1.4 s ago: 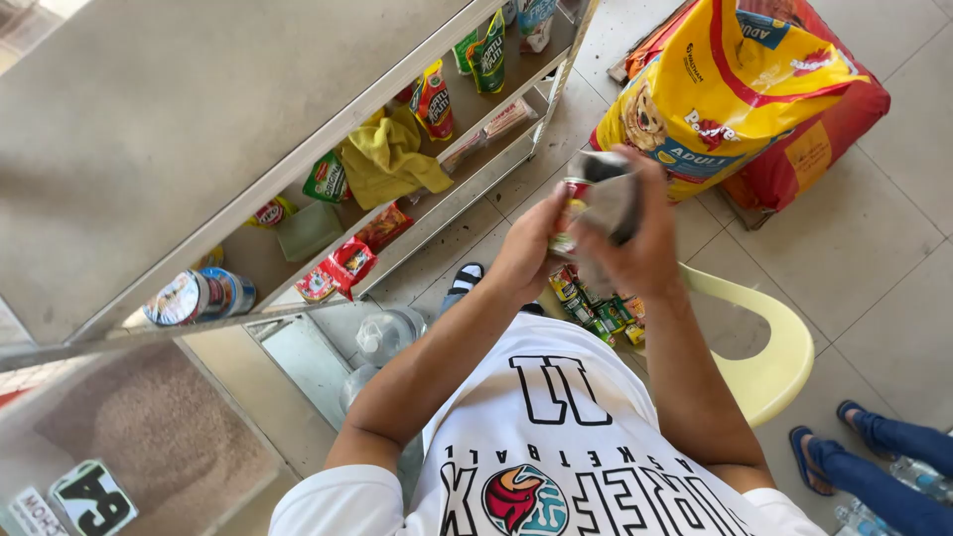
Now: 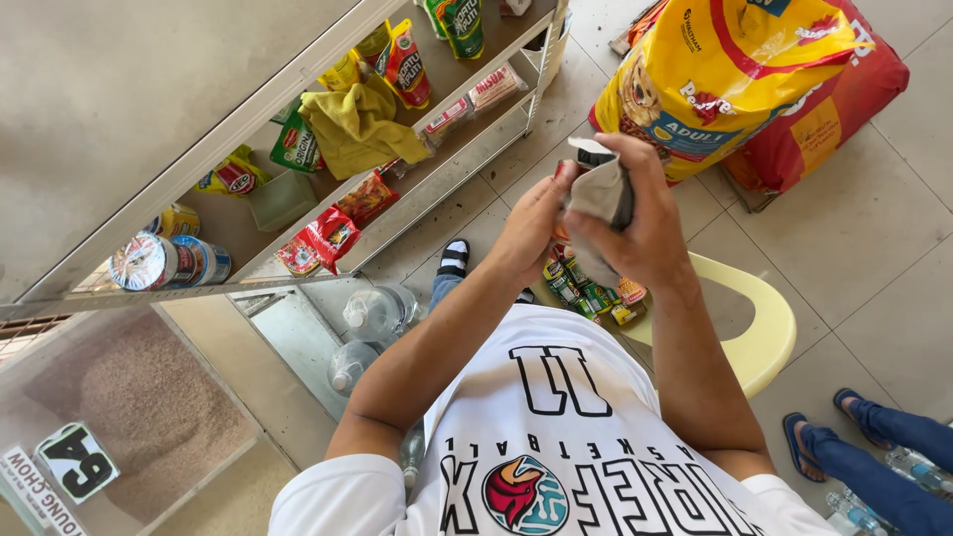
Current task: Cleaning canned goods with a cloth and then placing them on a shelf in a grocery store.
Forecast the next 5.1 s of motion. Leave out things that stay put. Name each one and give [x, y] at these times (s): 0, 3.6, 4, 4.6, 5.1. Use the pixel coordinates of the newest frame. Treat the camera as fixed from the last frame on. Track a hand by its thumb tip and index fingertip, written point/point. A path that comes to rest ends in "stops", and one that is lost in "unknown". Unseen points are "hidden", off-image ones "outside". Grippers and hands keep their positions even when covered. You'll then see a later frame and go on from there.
grey and white cloth: [599, 201] hidden [607, 388] [625, 396] [624, 390]
dark red can with yellow label patch: [563, 208] outside stops
orange Holiday beef loaf can: hidden [628, 314] [628, 314] [628, 314] [648, 309]
left hand: [566, 167]/[582, 187] [611, 150]/[610, 121] [591, 343]/[588, 321] [625, 313]/[615, 295] [651, 315]/[642, 311]

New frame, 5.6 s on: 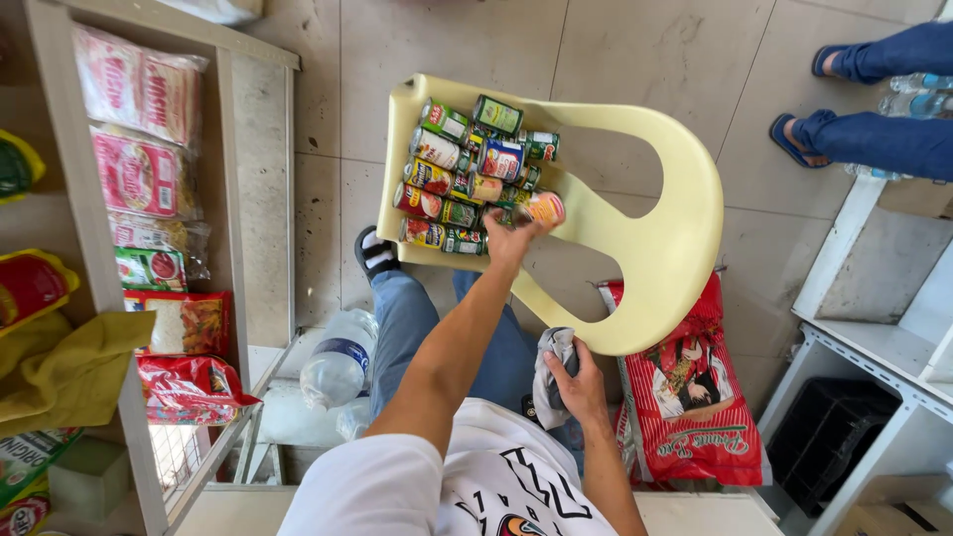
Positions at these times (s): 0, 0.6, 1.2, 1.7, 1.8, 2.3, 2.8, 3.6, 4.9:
grey and white cloth: [554, 375] [544, 337] [261, 485] outside outside [309, 461] outside outside outside
orange Holiday beef loaf can: [539, 211] [434, 346] [313, 347] [321, 369] [323, 373] [331, 395] [308, 414] hidden [268, 396]
left hand: [545, 219]/[506, 211] [405, 441]/[457, 355] [261, 426]/[327, 362] [201, 454]/[336, 391] [200, 440]/[333, 402] [203, 434]/[340, 424] [120, 462]/[312, 448] [167, 495]/[284, 426] [169, 439]/[293, 396]
right hand: [541, 352]/[563, 334] [548, 319]/[559, 300] outside/[302, 387] outside outside [258, 494]/[300, 394] outside outside outside

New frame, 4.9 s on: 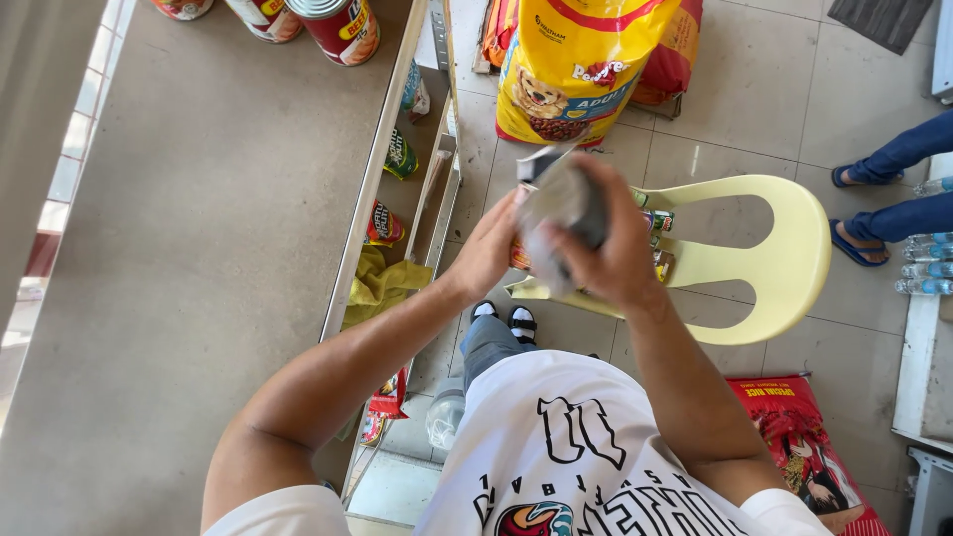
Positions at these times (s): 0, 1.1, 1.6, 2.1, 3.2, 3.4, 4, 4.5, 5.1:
grey and white cloth: [560, 217] [567, 229] [571, 247] [571, 243] [642, 180] [586, 234] [608, 211] [615, 186] [621, 197]
orange Holiday beef loaf can: [524, 238] hidden [541, 222] [547, 219] [562, 246] [543, 234] [547, 231] [550, 232] [547, 224]
left hand: [523, 199]/[559, 210] [533, 189]/[551, 207] [540, 200]/[550, 201] [525, 182]/[553, 197] [547, 202]/[571, 211] [546, 200]/[567, 206] [530, 185]/[556, 216] [532, 182]/[562, 209] [543, 185]/[563, 208]
right hand: [537, 233]/[577, 152] [572, 248]/[616, 160] [547, 266]/[615, 167] [533, 278]/[591, 176] [628, 177]/[665, 148] [569, 266]/[635, 160] [567, 217]/[606, 175] [589, 173]/[627, 143] [585, 214]/[645, 153]

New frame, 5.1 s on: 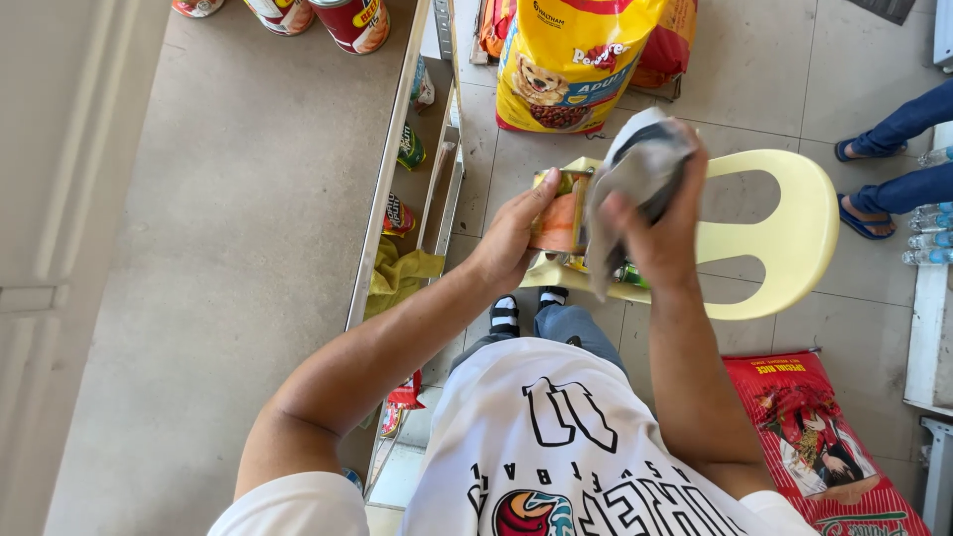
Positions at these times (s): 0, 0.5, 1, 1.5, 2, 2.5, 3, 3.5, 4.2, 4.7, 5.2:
grey and white cloth: [634, 182] [605, 214] [586, 233] [579, 236] [594, 227] [601, 228] [614, 214] [622, 212] [638, 207] [657, 188] [656, 175]
orange Holiday beef loaf can: [558, 213] [557, 219] [567, 212] [572, 207] [554, 228] [558, 239] [564, 235] [565, 232] [567, 218] [577, 230] [580, 241]
left hand: [553, 173]/[574, 197] [543, 176]/[579, 191] [562, 170]/[582, 188] [564, 181]/[571, 189] [574, 178]/[583, 203] [576, 182]/[581, 210] [580, 180]/[579, 201] [572, 178]/[578, 197] [552, 174]/[569, 197] [565, 178]/[572, 199] [554, 179]/[581, 210]
right hand: [598, 201]/[658, 136] [568, 255]/[641, 143] [548, 269]/[615, 157] [543, 265]/[605, 153] [551, 259]/[607, 156] [561, 248]/[601, 178] [586, 214]/[613, 186] [605, 189]/[636, 169] [608, 209]/[664, 145] [656, 167]/[694, 138] [637, 162]/[673, 130]

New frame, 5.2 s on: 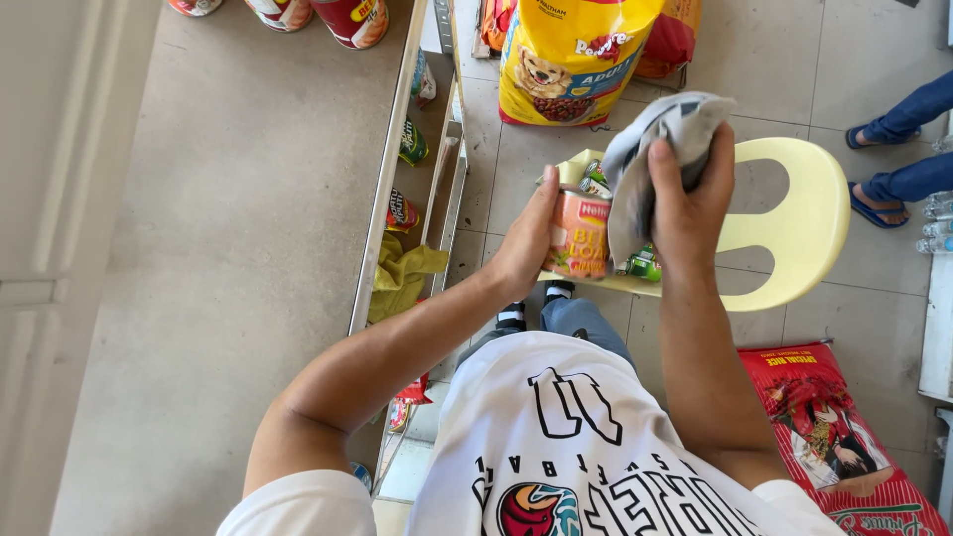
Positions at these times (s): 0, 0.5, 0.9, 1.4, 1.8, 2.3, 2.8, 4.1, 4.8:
grey and white cloth: [655, 164] [634, 159] [577, 216] [577, 227] [642, 176] [660, 183] [579, 222] [730, 174] [594, 260]
orange Holiday beef loaf can: [579, 232] [570, 227] [564, 217] [556, 205] [574, 213] [588, 209] [556, 214] [580, 216] [569, 198]
left hand: [552, 169]/[580, 201] [566, 171]/[584, 187] [559, 163]/[575, 185] [545, 154]/[559, 168] [563, 173]/[570, 189] [623, 265]/[601, 174] [583, 231]/[586, 153] [594, 260]/[592, 176] [576, 239]/[579, 158]
right hand: [635, 151]/[673, 117] [630, 131]/[657, 112] [541, 214]/[584, 145] [538, 242]/[594, 153] [626, 186]/[680, 126] [701, 142]/[702, 128] [563, 260]/[591, 192] [709, 203]/[720, 176] [577, 292]/[571, 233]

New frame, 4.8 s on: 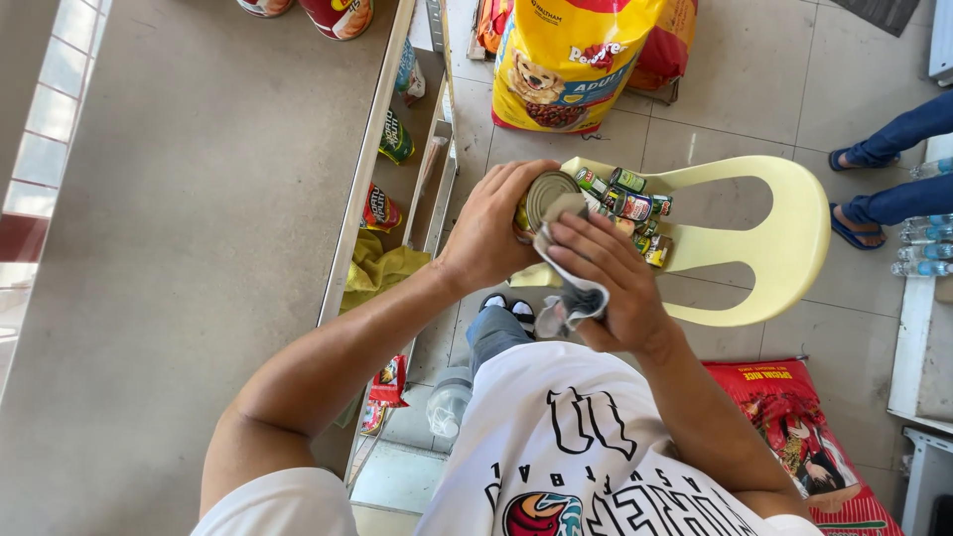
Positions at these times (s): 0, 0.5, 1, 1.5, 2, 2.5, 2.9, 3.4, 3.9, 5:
grey and white cloth: [569, 268] [586, 232] [586, 261] [568, 282] [566, 260] [612, 228] [574, 231] [542, 252] [571, 271] [609, 251]
right hand: [551, 299]/[547, 240] [575, 265]/[567, 214] [570, 288]/[581, 228] [559, 302]/[546, 250] [556, 289]/[544, 239] [597, 245]/[612, 185] [555, 247]/[559, 206] [539, 280]/[529, 232] [561, 284]/[552, 242] [606, 271]/[594, 220]

